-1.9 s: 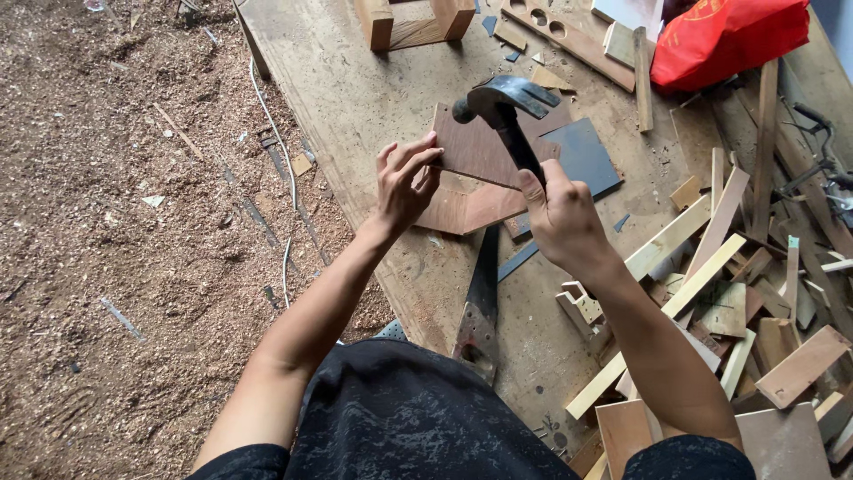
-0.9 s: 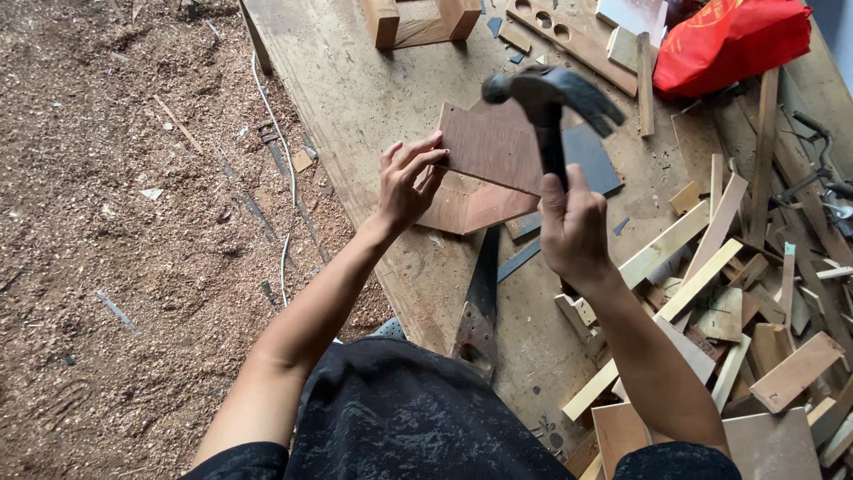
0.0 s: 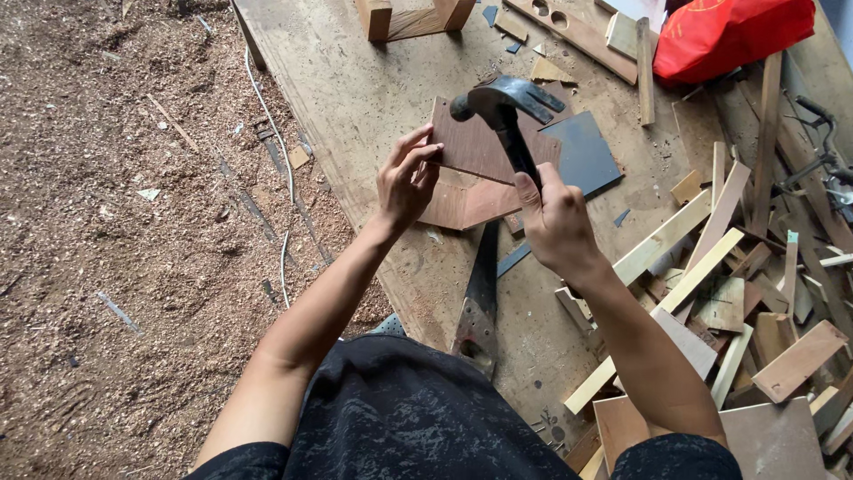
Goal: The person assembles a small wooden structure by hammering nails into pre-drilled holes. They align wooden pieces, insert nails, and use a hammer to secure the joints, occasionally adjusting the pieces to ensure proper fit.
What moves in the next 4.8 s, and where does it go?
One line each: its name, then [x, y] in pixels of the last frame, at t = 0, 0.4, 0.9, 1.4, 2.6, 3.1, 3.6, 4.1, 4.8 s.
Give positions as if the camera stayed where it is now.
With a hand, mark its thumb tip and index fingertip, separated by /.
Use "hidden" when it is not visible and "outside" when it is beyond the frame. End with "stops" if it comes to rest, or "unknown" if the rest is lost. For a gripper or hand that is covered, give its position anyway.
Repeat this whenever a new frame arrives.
black claw hammer: [517, 149] [538, 141] [492, 177] [558, 140] [505, 178] [519, 170] [567, 139] [513, 200] [568, 249]
four-sided plywood frame: [477, 165] [478, 165] [478, 169] [478, 164] [479, 169] [476, 166] [473, 171] [448, 180] [462, 204]
left hand: [434, 158]/[437, 147] [434, 160]/[437, 149] [437, 159]/[438, 148] [434, 160]/[435, 140] [431, 163]/[432, 140] [428, 162]/[434, 138] [421, 152]/[422, 119] [425, 127]/[419, 110] [469, 147]/[465, 137]
right hand: [518, 177]/[527, 197] [534, 169]/[531, 187] [495, 195]/[512, 210] [554, 168]/[557, 190] [508, 201]/[517, 216] [515, 181]/[525, 207] [534, 149]/[550, 141] [481, 196]/[497, 204] [539, 241]/[529, 254]

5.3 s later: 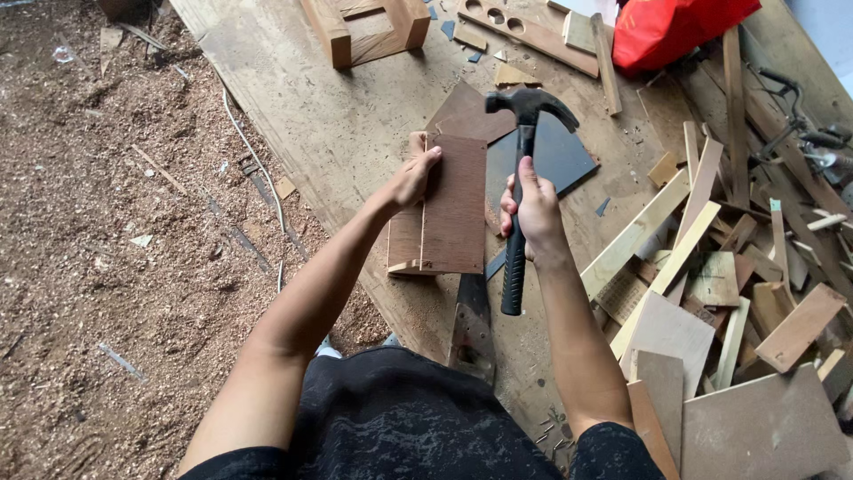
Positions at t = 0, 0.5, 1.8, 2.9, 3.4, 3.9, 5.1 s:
black claw hammer: [522, 173] [491, 199] [497, 189] [485, 157] [458, 152] [460, 155] [480, 174]
left hand: [435, 147]/[437, 144] [438, 146]/[438, 147] [429, 150]/[431, 149] [420, 182]/[413, 158] [414, 171]/[406, 144] [418, 175]/[409, 155] [413, 176]/[412, 165]
right hand: [529, 158]/[512, 188] [493, 175]/[484, 202] [500, 175]/[487, 202] [457, 194]/[483, 171] [449, 199]/[456, 158] [451, 201]/[461, 137] [476, 194]/[500, 208]

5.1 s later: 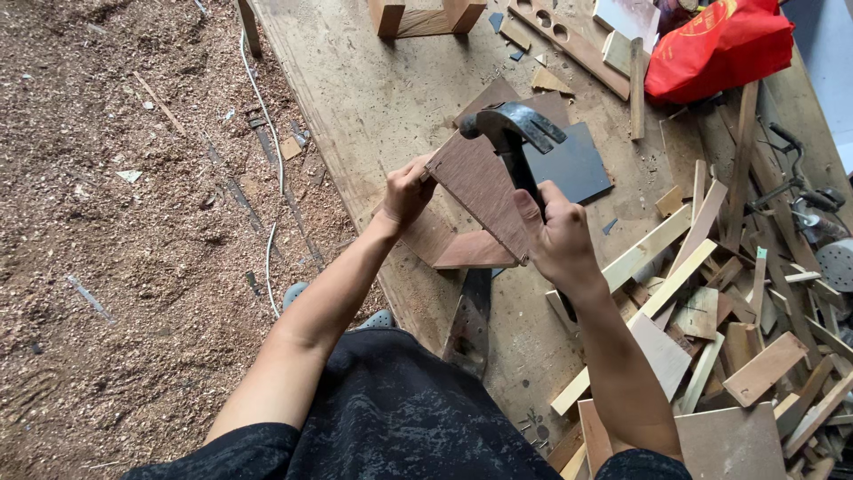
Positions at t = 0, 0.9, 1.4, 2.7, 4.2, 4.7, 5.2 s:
black claw hammer: [521, 179] [524, 173] [534, 136] [508, 104] [563, 193] [522, 201] [509, 215]
four-sided plywood frame: [475, 203] [479, 206] [479, 219] [466, 235] [491, 184] [486, 189] [487, 200]
left hand: [436, 165]/[438, 154] [441, 169]/[443, 157] [445, 169]/[445, 167] [437, 179]/[430, 191] [447, 169]/[459, 136] [450, 165]/[459, 140] [447, 171]/[458, 143]
right hand: [515, 198]/[531, 216] [508, 203]/[525, 201] [522, 164]/[561, 180] [513, 137]/[535, 139] [556, 204]/[541, 221] [518, 210]/[514, 229] [506, 223]/[506, 245]

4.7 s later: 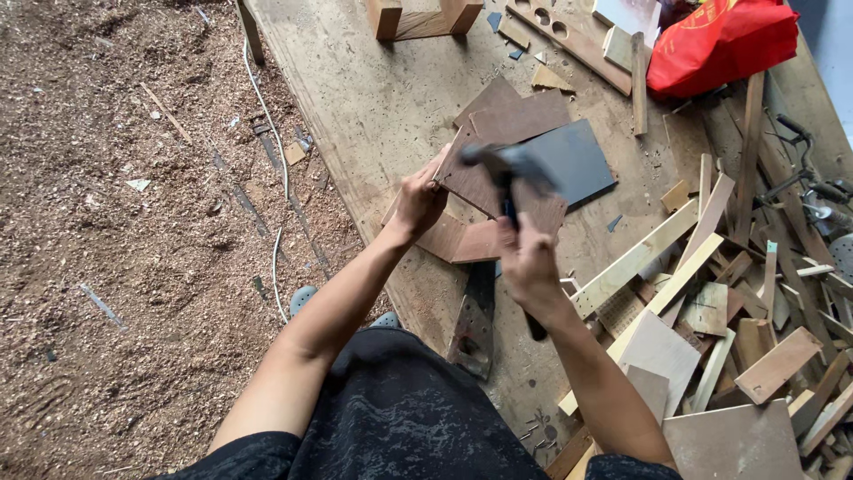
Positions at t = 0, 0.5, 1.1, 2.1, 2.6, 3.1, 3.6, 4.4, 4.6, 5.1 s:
black claw hammer: [509, 211] [497, 224] [503, 216] [521, 211] [510, 224] [541, 202] [544, 200] [525, 197] [529, 200] [531, 202]
left hand: [441, 173]/[449, 149] [438, 180]/[448, 152] [434, 182]/[443, 150] [433, 185]/[444, 156] [435, 182]/[443, 156] [428, 183]/[438, 155] stops
right hand: [504, 220]/[502, 238] [494, 232]/[495, 254] [503, 228]/[500, 249] [516, 226]/[523, 247] [508, 240]/[511, 264] [536, 219]/[529, 235] [534, 215]/[524, 225] [522, 216]/[522, 232] [521, 214]/[523, 228] [525, 222]/[527, 237]

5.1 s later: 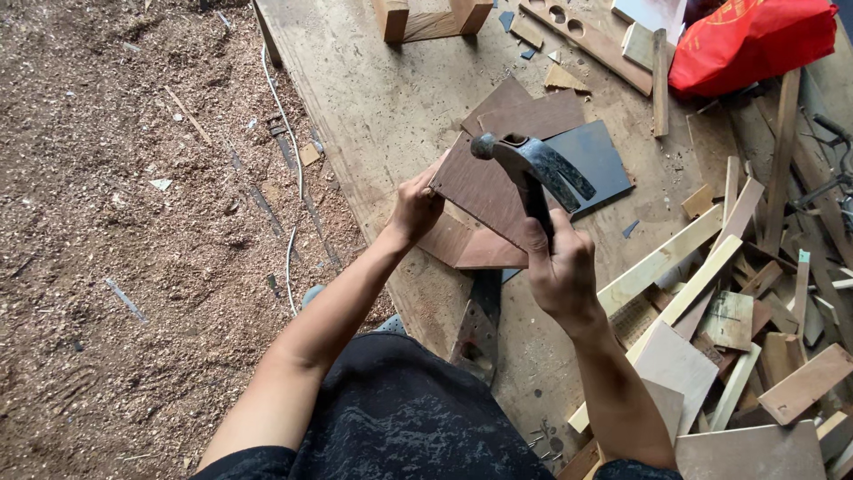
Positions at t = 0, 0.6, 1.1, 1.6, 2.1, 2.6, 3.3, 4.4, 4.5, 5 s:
black claw hammer: [536, 207] [592, 321] [523, 372] [514, 370] [510, 364] [502, 385] stops
four-sided plywood frame: [480, 204] [479, 209] [474, 199] [470, 193] [462, 193] [490, 228] [482, 221] [381, 156] [398, 161] [406, 165]
left hand: [435, 188]/[446, 159] [426, 186]/[435, 160] [413, 191]/[416, 174] [416, 186]/[414, 171] [420, 186]/[412, 185] [488, 259]/[480, 218] [385, 219]/[396, 232] [468, 115]/[448, 126] [488, 123]/[463, 137] [521, 158]/[492, 142]
right hand: [529, 227]/[534, 242] [575, 310]/[580, 318] [512, 345]/[514, 353] [510, 347]/[508, 356] [512, 333]/[520, 337] [504, 226]/[496, 252] [537, 217]/[531, 217] [430, 240]/[475, 166] [438, 229]/[483, 165] [448, 225]/[490, 164]

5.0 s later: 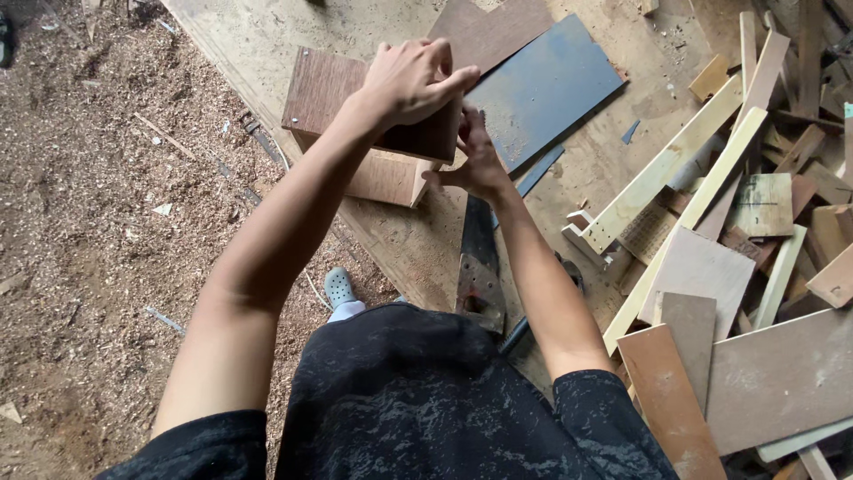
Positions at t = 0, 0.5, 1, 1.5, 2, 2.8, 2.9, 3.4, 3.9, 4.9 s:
four-sided plywood frame: [373, 125] [369, 123] [372, 120] [372, 119] [389, 119] [389, 119] [389, 119] [389, 119] [389, 119] [386, 129]
small metal nail: hidden hidden hidden hidden hidden [572, 367] [572, 355] [558, 351] [549, 281] hidden
left hand: [471, 78]/[441, 71] [424, 173]/[451, 73] [424, 166]/[450, 67] [424, 180]/[448, 72] [523, 212]/[582, 115] [532, 368]/[548, 354] [526, 359]/[538, 342] [500, 326]/[501, 306] [514, 307]/[516, 290] [457, 189]/[507, 94]
right hand: [422, 178]/[448, 96] [425, 178]/[449, 90] [427, 175]/[449, 91] [421, 182]/[455, 84] [524, 250]/[538, 236] [568, 365]/[567, 370] [571, 361]/[573, 362] [555, 357]/[558, 358] [544, 277]/[545, 279] [471, 199]/[495, 115]

